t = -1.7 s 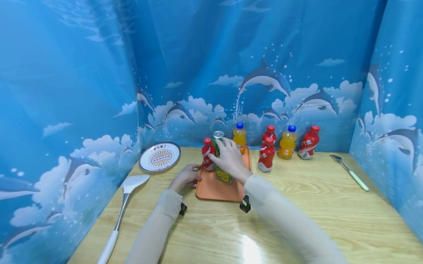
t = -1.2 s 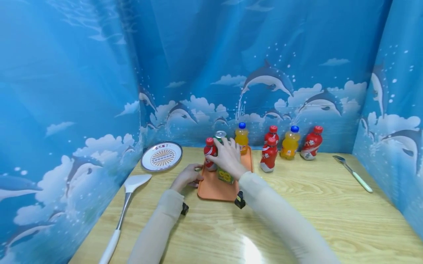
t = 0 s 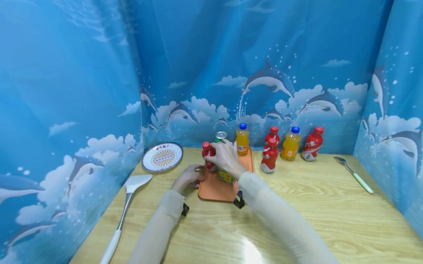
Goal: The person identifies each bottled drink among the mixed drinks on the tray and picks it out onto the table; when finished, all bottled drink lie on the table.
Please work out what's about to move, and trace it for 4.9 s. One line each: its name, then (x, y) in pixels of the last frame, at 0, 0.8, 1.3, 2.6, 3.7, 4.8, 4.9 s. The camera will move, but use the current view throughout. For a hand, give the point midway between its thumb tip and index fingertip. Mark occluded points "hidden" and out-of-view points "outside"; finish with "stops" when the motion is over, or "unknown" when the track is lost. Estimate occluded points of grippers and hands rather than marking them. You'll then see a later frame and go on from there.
red drink bottle with red cap: (209, 157) (206, 157) (207, 150) (215, 144) (256, 146) (294, 149) (295, 150)
right hand: (206, 151) (204, 152) (204, 146) (214, 137) (257, 138) (296, 142) (296, 142)

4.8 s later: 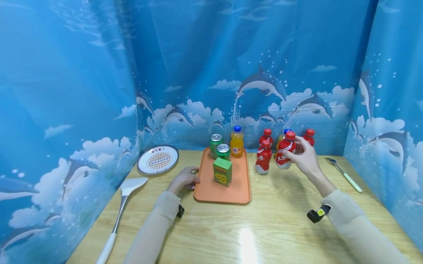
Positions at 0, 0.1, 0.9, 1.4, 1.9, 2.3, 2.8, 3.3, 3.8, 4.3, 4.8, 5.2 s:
red drink bottle with red cap: (286, 150) (287, 151) (288, 156) stops
right hand: (288, 143) (288, 143) (288, 150) (288, 151) (289, 152) (291, 148) (272, 133) (246, 132) (240, 132) (238, 134) stops

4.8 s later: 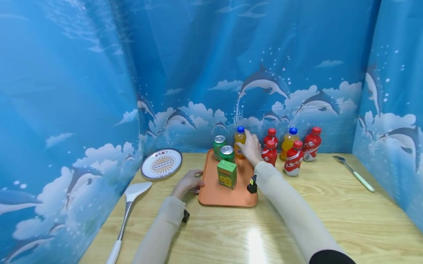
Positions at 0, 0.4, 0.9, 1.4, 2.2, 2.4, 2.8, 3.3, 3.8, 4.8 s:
orange soda bottle with blue cap: (240, 143) (239, 144) (239, 140) (240, 138) (245, 133) (246, 133) (252, 135) (267, 138) (297, 146) (317, 157)
right hand: (241, 135) (239, 135) (238, 131) (239, 128) (245, 123) (248, 122) (253, 123) (269, 126) (302, 133) (318, 149)

